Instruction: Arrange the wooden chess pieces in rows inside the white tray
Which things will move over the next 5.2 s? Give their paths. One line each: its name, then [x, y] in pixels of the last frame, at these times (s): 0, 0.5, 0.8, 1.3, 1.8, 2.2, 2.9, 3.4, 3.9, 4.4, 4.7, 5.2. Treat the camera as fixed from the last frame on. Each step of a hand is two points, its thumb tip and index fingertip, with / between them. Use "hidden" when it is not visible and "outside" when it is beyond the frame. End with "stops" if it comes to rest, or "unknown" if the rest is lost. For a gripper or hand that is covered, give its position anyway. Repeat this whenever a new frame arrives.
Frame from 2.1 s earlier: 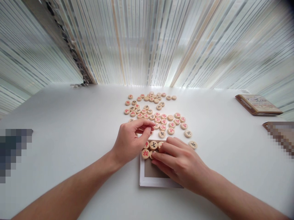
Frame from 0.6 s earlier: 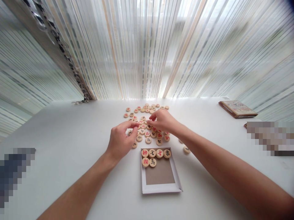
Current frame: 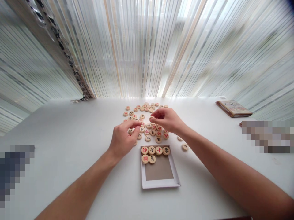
wooden chess piece with black horse character: [152, 119] [157, 134] stops
left hand: [140, 127]/[143, 126] [156, 135]/[158, 134] [158, 137]/[160, 135] [159, 139]/[160, 136] [159, 136]/[160, 130] [161, 138]/[160, 129] [162, 141]/[161, 130] [160, 141]/[165, 132] [161, 137]/[160, 129] [159, 140]/[161, 131] [158, 141]/[164, 135] [161, 139]/[159, 132]
right hand: [150, 120]/[151, 120] [156, 135]/[153, 131] [158, 139]/[157, 134] [157, 143]/[158, 134] [159, 135]/[156, 128] [159, 135]/[155, 127] [158, 142]/[155, 130] [158, 142]/[160, 136] [159, 135]/[154, 128] [155, 146]/[154, 132] [156, 145]/[158, 136] [160, 134]/[154, 130]

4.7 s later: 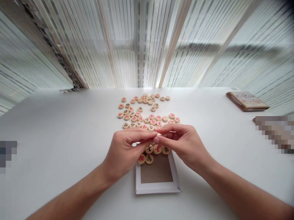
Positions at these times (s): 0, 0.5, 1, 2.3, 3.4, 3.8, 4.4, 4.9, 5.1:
wooden chess piece with black horse character: [158, 135] [156, 135] [154, 132] [155, 132] [156, 134] [159, 139] [157, 138] [160, 141] [160, 140]
left hand: [155, 141]/[163, 135] [159, 140]/[157, 130] [156, 133]/[157, 125] [157, 131]/[158, 125] [158, 141]/[159, 128] [157, 144]/[166, 135] [158, 145]/[164, 134] [159, 147]/[169, 135] [161, 149]/[171, 135]
right hand: [152, 147]/[156, 134] [157, 133]/[151, 127] [156, 132]/[151, 123] [154, 141]/[154, 128] [155, 137]/[156, 141] [150, 146]/[155, 142] [155, 139]/[157, 145] [152, 149]/[159, 146] [153, 147]/[159, 147]

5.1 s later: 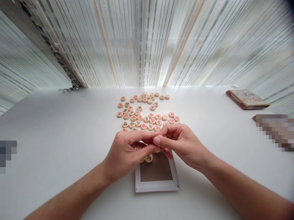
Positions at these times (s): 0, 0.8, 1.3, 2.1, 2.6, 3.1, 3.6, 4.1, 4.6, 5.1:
wooden chess piece with black horse character: [159, 138] [156, 136] [153, 136] [151, 160] [149, 158] stops
left hand: [160, 147]/[170, 134] [156, 141]/[160, 131] [148, 137]/[153, 140] [139, 130]/[148, 129] [139, 131]/[148, 131] [139, 131]/[148, 131] [135, 126]/[142, 124] [129, 118]/[133, 116] stops
right hand: [152, 145]/[158, 145] [153, 148]/[151, 139] [151, 146]/[148, 134] [154, 163]/[154, 164] [153, 161]/[153, 166] [153, 160]/[153, 164] [162, 138]/[164, 145] [172, 115]/[171, 119] [180, 114]/[177, 119] [182, 111]/[177, 113]

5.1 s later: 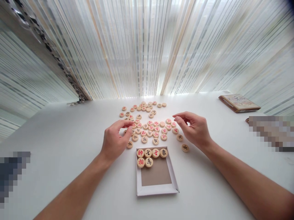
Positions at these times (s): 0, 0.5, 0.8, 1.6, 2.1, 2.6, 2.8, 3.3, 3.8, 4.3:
wooden chess piece with red horse character: [137, 121] [137, 121] [137, 121] [137, 121] [137, 122] [150, 131] [150, 136] [155, 143] [154, 140] [154, 139]
left hand: [130, 127]/[133, 124] [123, 122]/[126, 119] [123, 122]/[127, 120] [121, 122]/[126, 119] [123, 123]/[127, 120] [144, 132]/[146, 130] [152, 138]/[153, 135] [156, 144]/[157, 141] [156, 141]/[156, 136] [157, 141]/[156, 135]
right hand: [177, 118]/[173, 120] [175, 119]/[172, 122] [173, 120]/[172, 122] [135, 121]/[136, 122] [133, 121]/[135, 118] [150, 134]/[150, 129] [150, 141]/[150, 135] [154, 149]/[155, 140] [156, 142]/[152, 134] [155, 142]/[152, 134]

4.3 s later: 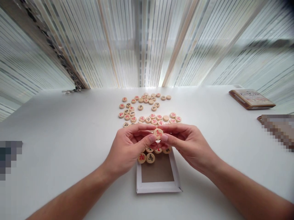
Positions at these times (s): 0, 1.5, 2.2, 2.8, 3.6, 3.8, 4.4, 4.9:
wooden chess piece with red horse character: [158, 133] [163, 141] [160, 140] [159, 137] [158, 137] [159, 136] [163, 142] [160, 139]
left hand: [162, 136]/[160, 129] [159, 145]/[169, 135] [160, 147]/[162, 139] [158, 142]/[161, 133] [163, 142]/[160, 135] [162, 144]/[160, 137] [162, 148]/[169, 139] [162, 145]/[166, 134]
right hand: [160, 138]/[155, 128] [159, 154]/[163, 141] [161, 146]/[161, 141] [160, 143]/[158, 130] [159, 146]/[154, 133] [158, 143]/[157, 144] [156, 154]/[161, 148] [161, 145]/[159, 147]

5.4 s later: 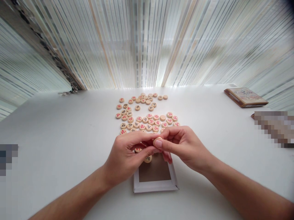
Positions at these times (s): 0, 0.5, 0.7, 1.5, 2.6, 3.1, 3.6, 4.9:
wooden chess piece with red horse character: [158, 142] [153, 136] [155, 139] [163, 155] hidden [155, 158] stops
left hand: [158, 148]/[164, 137] [152, 141]/[153, 135] [151, 141]/[153, 139] [138, 130]/[144, 129] [138, 131]/[145, 130] [120, 115]/[126, 114] [125, 117]/[128, 118] [124, 117]/[128, 118]
right hand: [153, 151]/[160, 149] [156, 138]/[148, 138] [153, 145]/[149, 138] [162, 161]/[160, 163] unknown

